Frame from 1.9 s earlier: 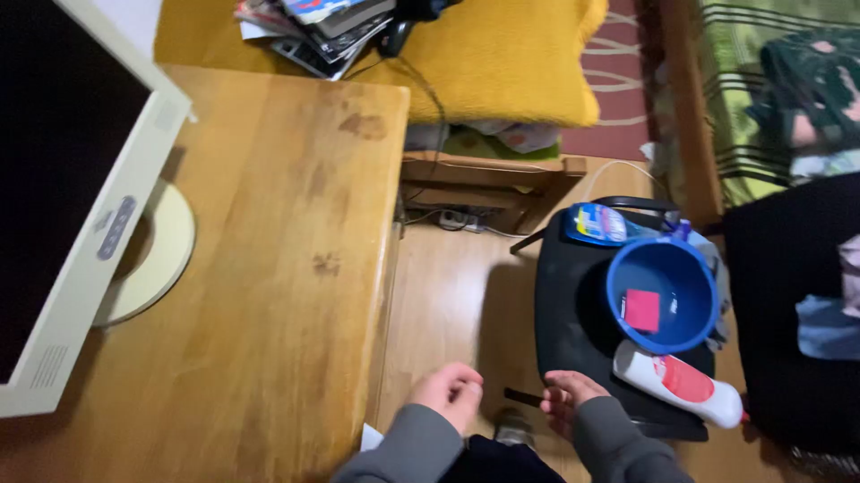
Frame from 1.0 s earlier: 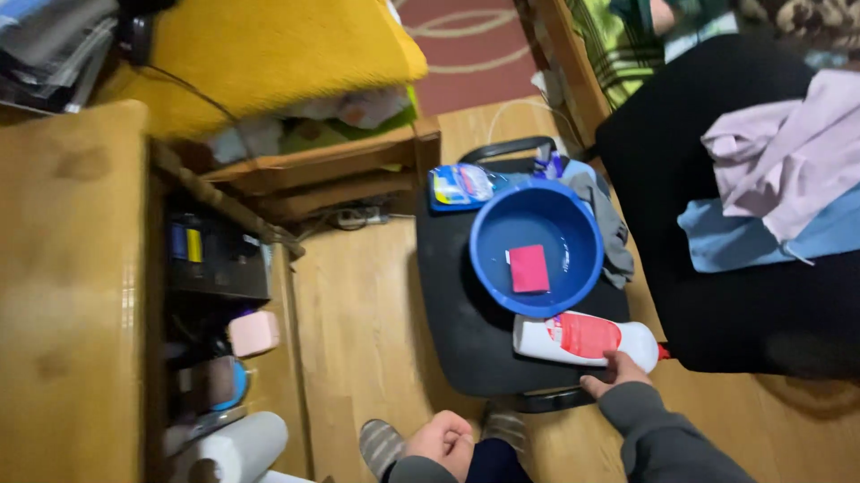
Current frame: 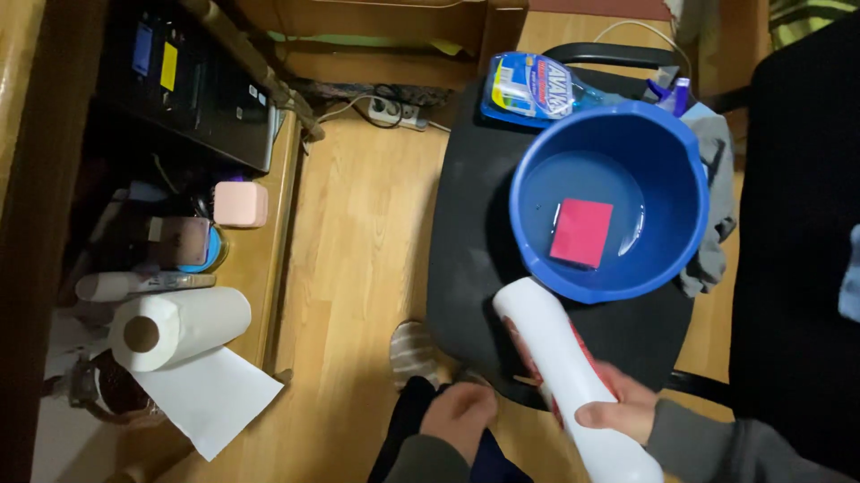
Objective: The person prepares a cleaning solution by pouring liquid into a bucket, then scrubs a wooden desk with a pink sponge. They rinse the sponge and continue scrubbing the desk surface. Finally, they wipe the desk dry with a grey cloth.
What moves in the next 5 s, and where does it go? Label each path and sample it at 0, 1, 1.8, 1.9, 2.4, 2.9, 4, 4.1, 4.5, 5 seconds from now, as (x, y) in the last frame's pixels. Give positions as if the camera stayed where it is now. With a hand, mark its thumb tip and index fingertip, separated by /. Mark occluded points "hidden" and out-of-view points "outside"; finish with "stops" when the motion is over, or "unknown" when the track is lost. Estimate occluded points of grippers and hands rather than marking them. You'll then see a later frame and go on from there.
white detergent bottle with red cap: (571, 380) (352, 116) (419, 61) (429, 58) (445, 60) (455, 143) (562, 339) (564, 335) (568, 329) (570, 322)
pink sponge with green scouring side: (580, 232) (580, 232) (575, 225) (588, 214) (612, 164) (597, 196) (652, 161) (660, 165) hidden hidden
left hand: (491, 399)/(493, 398) (338, 103)/(375, 124) (433, 52)/(414, 79) (440, 53)/(422, 82) (453, 64)/(428, 89) (442, 117)/(455, 157) (553, 342)/(566, 365) (560, 334)/(569, 360) (550, 290)/(555, 326) (538, 221)/(510, 220)
right hand: (578, 415)/(549, 376) (456, 258)/(428, 233) (564, 226)/(596, 197) (584, 213)/(591, 204) (668, 135)/(594, 157) (574, 180)/(587, 197) (627, 148)/(620, 172) (635, 146)/(627, 177) (659, 147)/(636, 185) (646, 129)/(627, 167)

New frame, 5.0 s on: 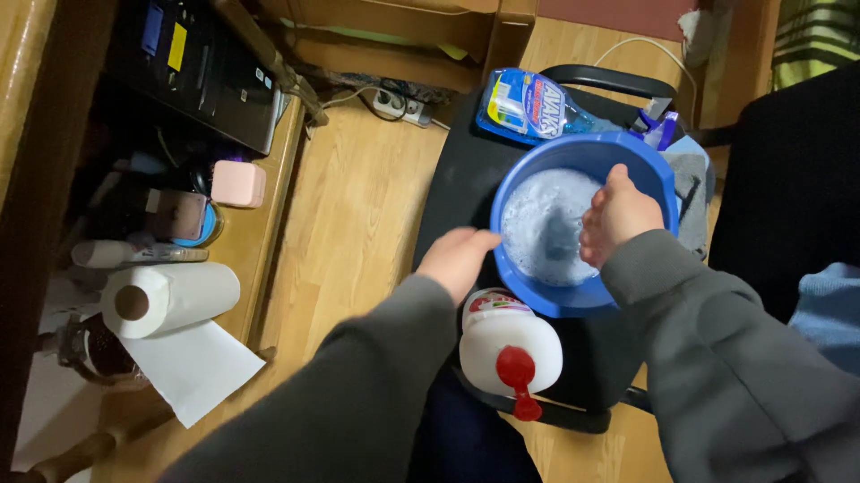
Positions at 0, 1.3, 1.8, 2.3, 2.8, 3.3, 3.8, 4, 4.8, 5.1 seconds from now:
pink sponge with green scouring side: hidden (591, 174) (285, 91) outside outside outside outside outside outside outside
left hand: (508, 239)/(486, 232) (550, 187)/(556, 177) (255, 178)/(265, 148) outside outside outside outside outside outside outside
right hand: (612, 166)/(590, 200) (598, 131)/(582, 137) (277, 98)/(306, 52) outside outside outside outside outside outside outside

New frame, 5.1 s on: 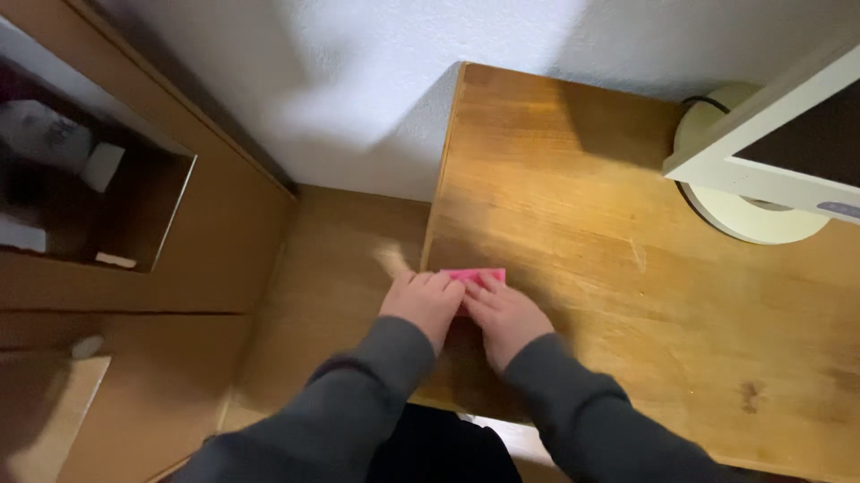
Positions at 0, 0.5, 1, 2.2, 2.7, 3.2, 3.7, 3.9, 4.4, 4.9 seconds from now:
pink sponge with green scouring side: (473, 283) (494, 242) (477, 266) (488, 181) (505, 92) (530, 135) (531, 205) (544, 171) (599, 114) (626, 164)
left hand: (449, 306)/(453, 298) (467, 246)/(470, 245) (448, 277)/(456, 275) (467, 198)/(468, 197) (481, 115)/(487, 111) (507, 150)/(507, 153) (511, 214)/(518, 208) (520, 195)/(527, 178) (584, 132)/(587, 125) (599, 189)/(600, 194)
right hand: (484, 324)/(458, 293) (506, 280)/(476, 248) (488, 309)/(462, 281) (502, 224)/(476, 194) (513, 116)/(487, 107) (544, 163)/(513, 151) (555, 253)/(525, 226) (563, 207)/(533, 183) (616, 160)/(594, 129) (640, 213)/(616, 179)

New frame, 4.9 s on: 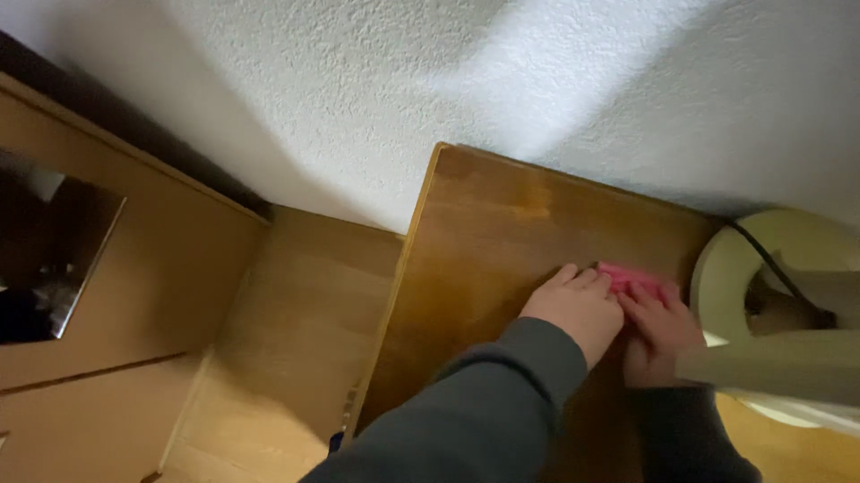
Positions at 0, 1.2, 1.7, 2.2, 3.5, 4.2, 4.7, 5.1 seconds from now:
pink sponge with green scouring side: (632, 284) (517, 458) (607, 374) (597, 452) outside outside outside outside
left hand: (594, 322)/(596, 324) outside/(494, 465) (582, 403)/(593, 384) (563, 479)/(567, 477) outside outside outside outside
right hand: (641, 338)/(618, 291) outside/(503, 467) (631, 421)/(597, 372) outside/(582, 463) outside outside outside outside

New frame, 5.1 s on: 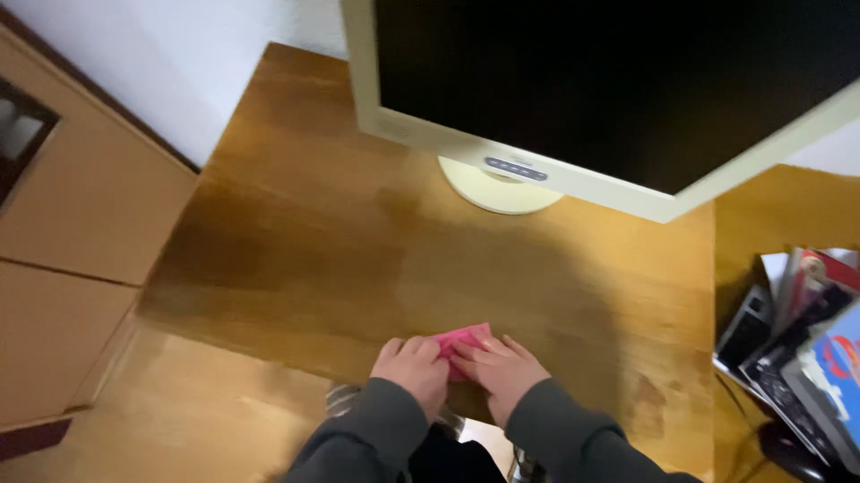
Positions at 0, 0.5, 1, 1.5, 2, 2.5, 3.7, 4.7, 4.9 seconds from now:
pink sponge with green scouring side: (461, 346) (391, 335) (479, 319) (371, 284) (488, 281) (420, 253) (518, 265) (496, 300) (476, 307)
left hand: (444, 379)/(439, 377) (377, 372)/(371, 363) (455, 340)/(457, 339) (347, 307)/(350, 301) (470, 302)/(468, 300) (398, 282)/(400, 277) (496, 314)/(503, 299) (475, 330)/(477, 323) (459, 342)/(460, 324)
right hand: (484, 389)/(451, 357) (426, 369)/(380, 346) (502, 362)/(470, 320) (394, 322)/(360, 286) (492, 323)/(475, 285) (424, 288)/(407, 263) (542, 299)/(513, 276) (517, 346)/(487, 307) (501, 359)/(464, 312)

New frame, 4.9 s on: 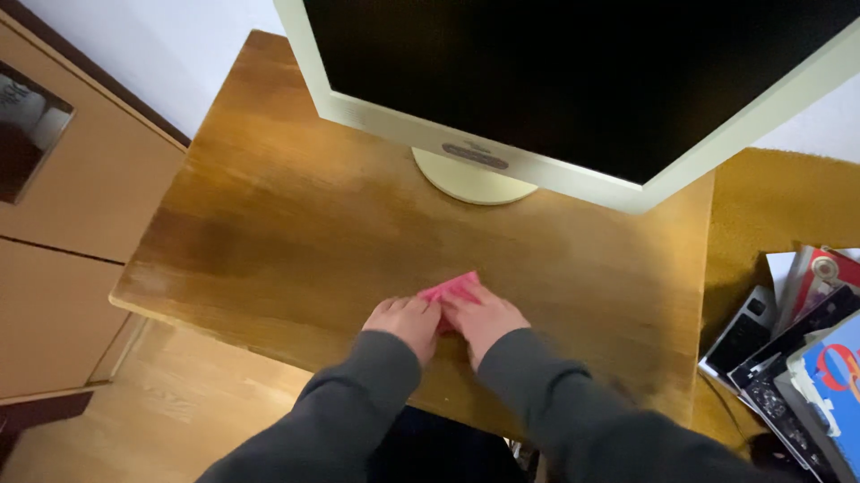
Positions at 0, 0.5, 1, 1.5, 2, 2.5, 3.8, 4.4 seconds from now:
pink sponge with green scouring side: (450, 297) (441, 350) (529, 405) (589, 369) (635, 308) (621, 347) (551, 217) (586, 148)
left hand: (430, 330)/(433, 312) (427, 393)/(422, 388) (504, 441)/(500, 437) (562, 398)/(560, 391) (605, 324)/(607, 329) (608, 369)/(602, 356) (518, 254)/(511, 257) (591, 187)/(582, 153)
right hand: (474, 349)/(438, 301) (429, 396)/(424, 375) (527, 447)/(508, 421) (586, 406)/(571, 377) (635, 338)/(612, 318) (615, 403)/(605, 357) (565, 237)/(554, 217) (598, 209)/(574, 155)

